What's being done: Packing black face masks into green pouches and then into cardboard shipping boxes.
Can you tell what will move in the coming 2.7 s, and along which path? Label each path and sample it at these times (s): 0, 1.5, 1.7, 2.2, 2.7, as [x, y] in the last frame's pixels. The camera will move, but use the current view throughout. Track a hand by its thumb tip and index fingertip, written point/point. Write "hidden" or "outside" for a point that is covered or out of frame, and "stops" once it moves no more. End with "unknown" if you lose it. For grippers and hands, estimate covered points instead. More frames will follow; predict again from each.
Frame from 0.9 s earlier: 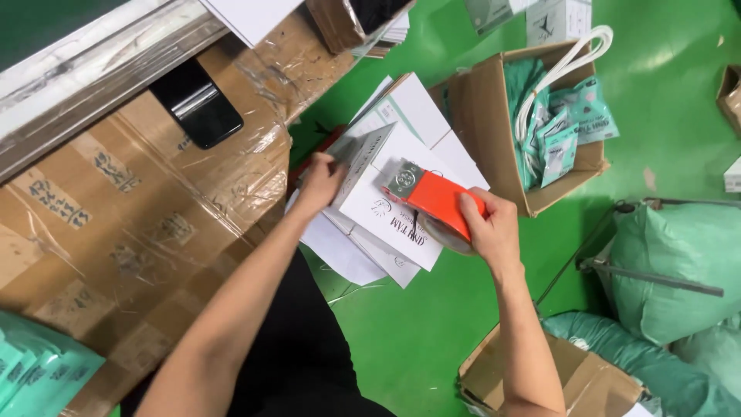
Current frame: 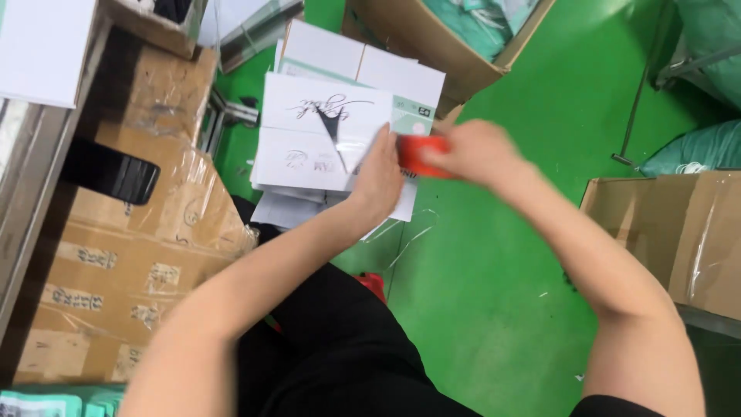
orange tape dispenser: [421, 155] [443, 138] [415, 129] [373, 204] [373, 204]
white and green printed carton: [342, 133] [318, 77] [270, 79] [323, 169] [325, 150]
left hand: [391, 175]/[400, 148] [271, 125]/[269, 116] [325, 218]/[315, 190] [273, 25]/[250, 3] [246, 24]/[224, 20]
right hand: [423, 156]/[447, 156] [466, 150]/[451, 137] [409, 140]/[423, 121] [357, 210]/[349, 155] [384, 166]/[385, 157]

